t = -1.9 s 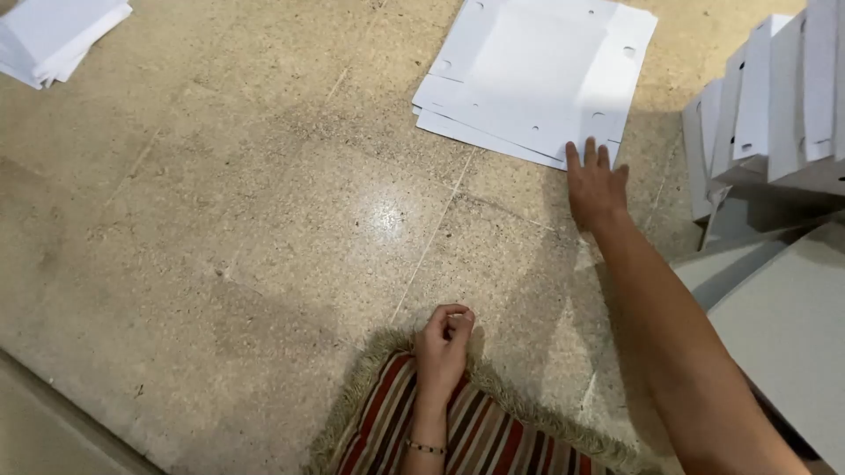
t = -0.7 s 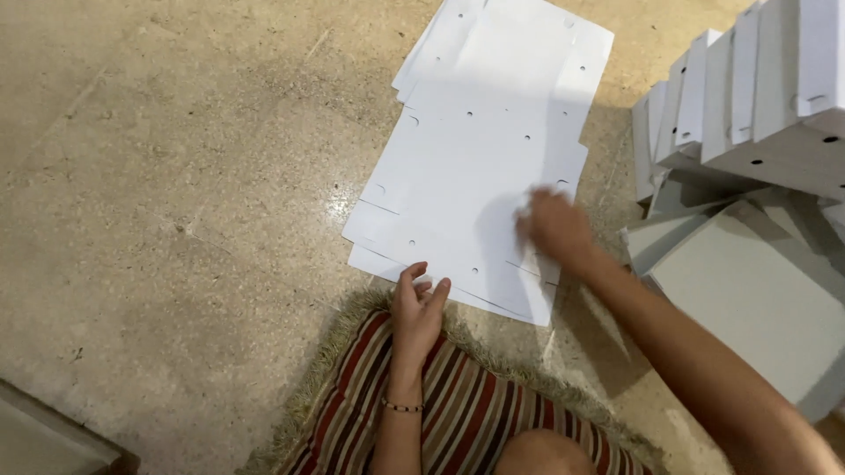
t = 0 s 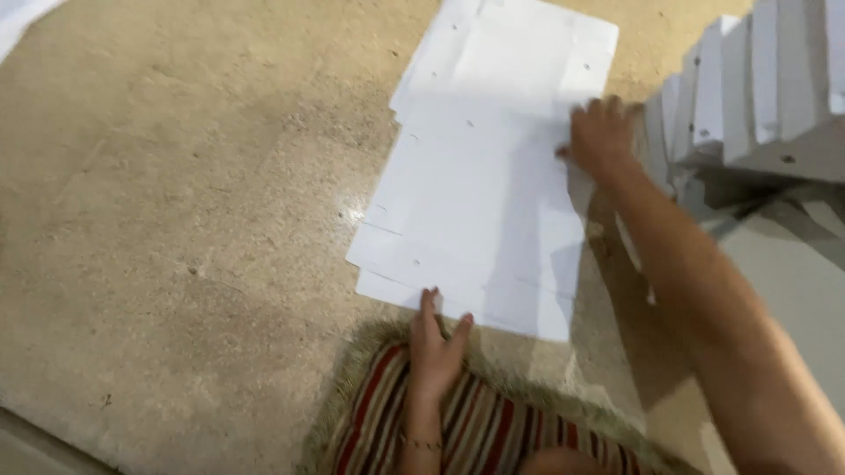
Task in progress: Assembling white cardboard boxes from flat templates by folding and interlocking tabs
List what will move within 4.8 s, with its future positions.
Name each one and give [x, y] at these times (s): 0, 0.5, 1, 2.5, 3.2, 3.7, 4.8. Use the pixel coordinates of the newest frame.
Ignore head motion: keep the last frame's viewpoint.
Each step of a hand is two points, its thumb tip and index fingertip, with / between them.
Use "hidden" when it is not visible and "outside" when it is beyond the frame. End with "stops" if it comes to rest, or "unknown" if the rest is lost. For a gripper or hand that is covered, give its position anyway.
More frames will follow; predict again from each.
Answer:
white cardboard box template, grey inside: [470, 208] [633, 104] outside outside outside outside outside
left hand: [469, 316]/[433, 288] [442, 323]/[427, 306] outside outside outside outside outside
right hand: [553, 156]/[579, 116] outside outside outside outside outside outside

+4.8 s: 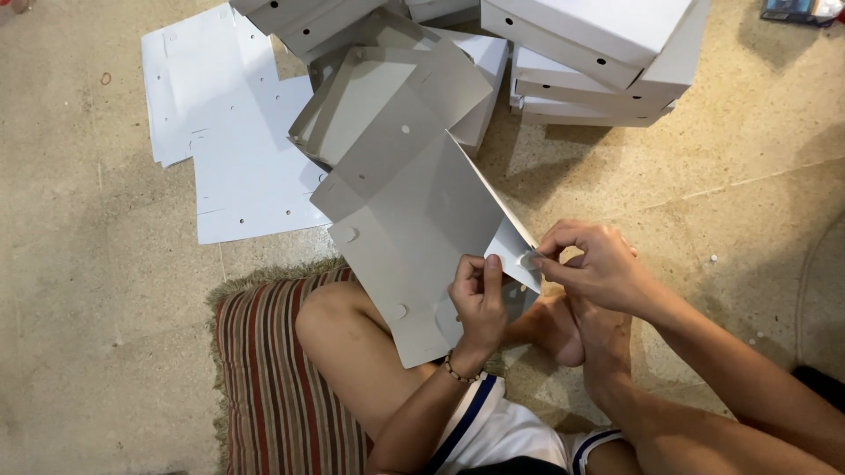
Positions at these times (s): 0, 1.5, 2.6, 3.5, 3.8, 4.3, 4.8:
white cardboard box template, grey inside: [420, 224] [411, 234] [508, 276] [522, 277] [534, 306] [502, 303] [492, 305]
left hand: [492, 256]/[501, 273] [503, 260]/[504, 254] [611, 345]/[587, 354] [543, 189]/[535, 147] [549, 246]/[536, 201] [557, 260]/[544, 222] [572, 263]/[555, 226]
right hand: [536, 261]/[534, 264] [520, 275]/[516, 270] [563, 242]/[575, 200] [607, 225]/[610, 193] [588, 225]/[598, 198] [558, 227]/[574, 213] [557, 229]/[570, 218]

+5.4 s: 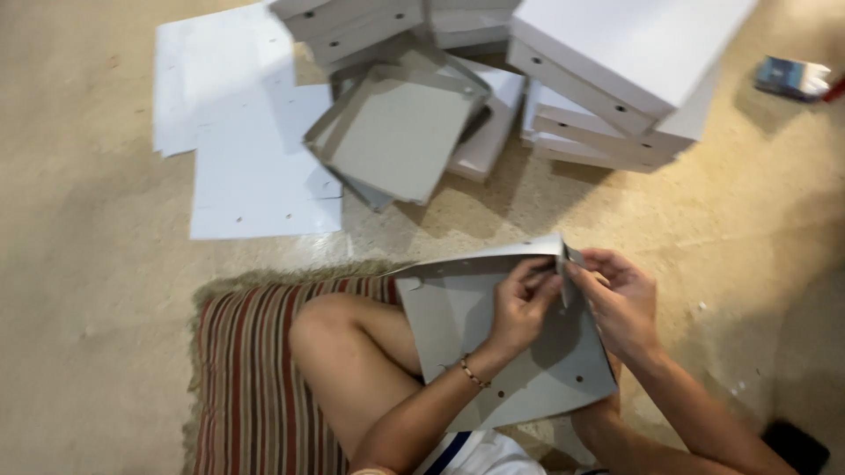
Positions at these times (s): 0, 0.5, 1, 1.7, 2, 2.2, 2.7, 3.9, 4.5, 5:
white cardboard box template, grey inside: [499, 336] [497, 337] [496, 295] [552, 283] [561, 263] [561, 256] [546, 259] [524, 251] [517, 249] [517, 249]
left hand: [558, 278]/[553, 257] [561, 281]/[559, 256] [606, 321]/[612, 288] [580, 391]/[573, 396] [514, 341]/[509, 347] [477, 318]/[497, 301] [595, 314]/[571, 287] [582, 303]/[578, 303] [583, 301]/[578, 301] [579, 308]/[575, 295]
right hand: [571, 266]/[580, 253] [573, 279]/[573, 261] [635, 276]/[620, 266] [622, 254]/[629, 228] [646, 270]/[646, 248] [607, 302]/[604, 281] [593, 304]/[588, 299] [594, 312]/[603, 289] [587, 307]/[596, 285] [578, 324]/[582, 302]

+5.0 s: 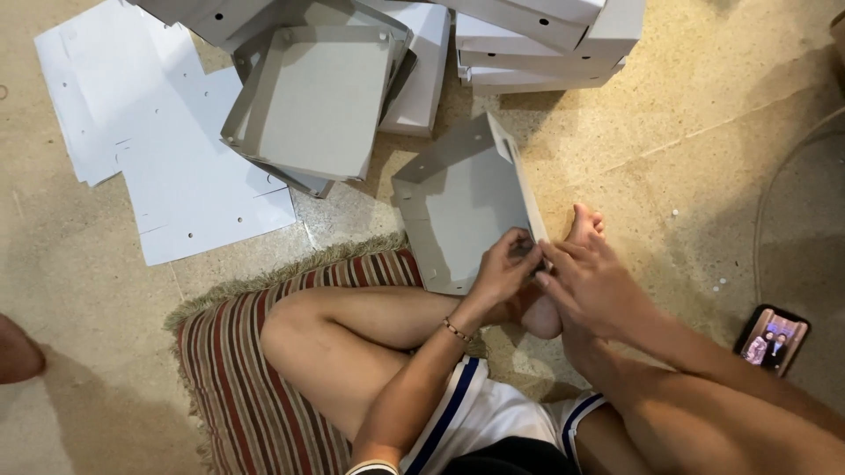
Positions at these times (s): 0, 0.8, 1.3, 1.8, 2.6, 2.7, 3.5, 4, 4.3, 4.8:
white cardboard box template, grey inside: [469, 205] [485, 230] [480, 232] [480, 233] [479, 231] [478, 230] [481, 228] [474, 228] [470, 229] [513, 187]
left hand: [544, 252]/[538, 238] [532, 191]/[522, 167] [545, 205]/[537, 176] [539, 206]/[530, 183] [537, 208]/[526, 185] [537, 209]/[527, 186] [537, 213]/[528, 189] [531, 213]/[527, 187] [521, 204]/[526, 172] [354, 176]/[350, 165]
right hand: [541, 271]/[543, 246] [563, 189]/[559, 182] [553, 193]/[552, 183] [547, 191]/[549, 190] [539, 192]/[560, 182] [538, 190]/[564, 179] [536, 198]/[556, 180] [539, 215]/[539, 182] [533, 213]/[536, 166] [560, 184]/[576, 148]

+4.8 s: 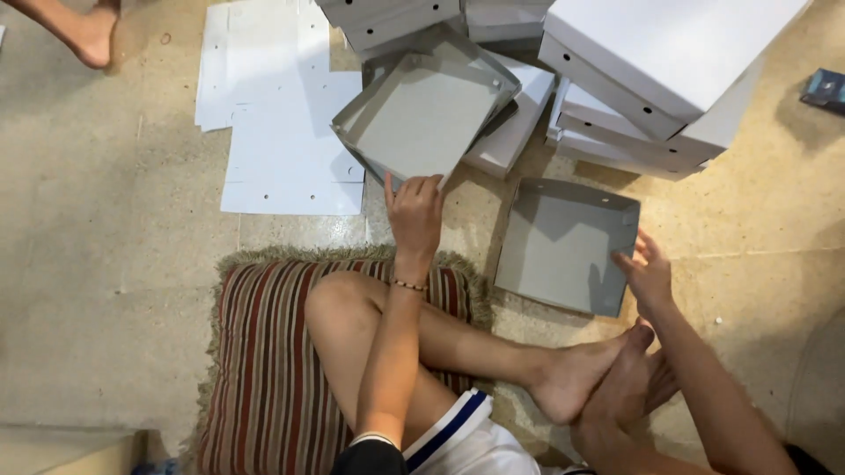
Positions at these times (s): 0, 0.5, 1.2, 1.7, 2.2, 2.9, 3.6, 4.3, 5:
white cardboard box template, grey inside: [568, 247] [550, 252] [574, 278] [574, 278] [554, 258] [553, 252] [559, 248] [564, 244] [555, 246]
white cardboard lid, grey inside: [416, 121] [427, 106] [460, 254] [571, 276] [562, 253] [554, 240] [559, 239] [566, 234] [557, 238]
left hand: [441, 188]/[441, 178] [437, 175]/[417, 154] [350, 283]/[316, 253] [516, 211]/[498, 204] [532, 241]/[515, 212] [510, 242]/[484, 224] [512, 259]/[484, 267] [503, 250]/[485, 250] [522, 242]/[499, 214]
right hand: [615, 258]/[638, 230] [596, 269]/[620, 236] [631, 294]/[633, 231] [626, 310]/[639, 293] [615, 294]/[638, 272] [602, 275]/[626, 260] [594, 291]/[611, 290] [594, 298]/[617, 286] [606, 219]/[623, 199]

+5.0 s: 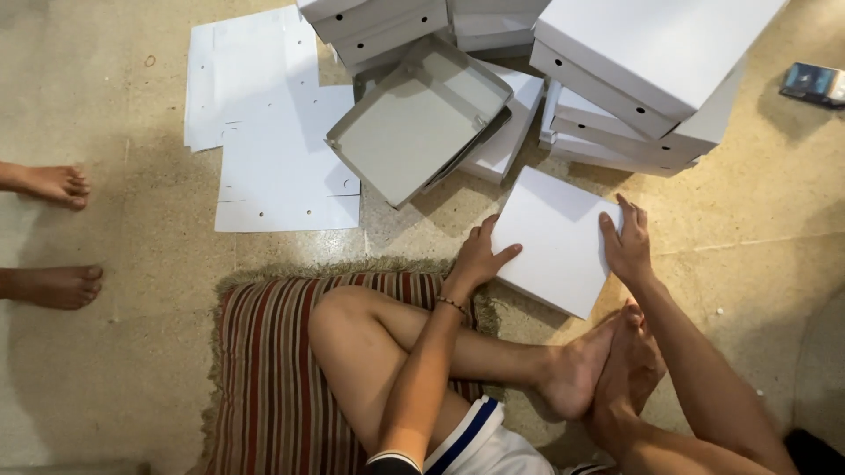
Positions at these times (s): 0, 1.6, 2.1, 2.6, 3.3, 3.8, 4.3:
white cardboard box template, grey inside: [554, 247] [661, 49] [614, 52] stops
flat white cardboard template: [287, 161] [287, 161] [287, 161] [284, 164] [286, 169] [266, 154] [188, 161]
white cardboard lid, grey inside: [554, 239] outside outside stops
left hand: [522, 246]/[497, 218] [402, 216]/[402, 206] [333, 188]/[317, 192] [363, 208]/[331, 194] [363, 219]/[341, 188] [265, 186]/[276, 191] outside
right hand: [602, 218]/[617, 196] outside/[782, 0] unknown

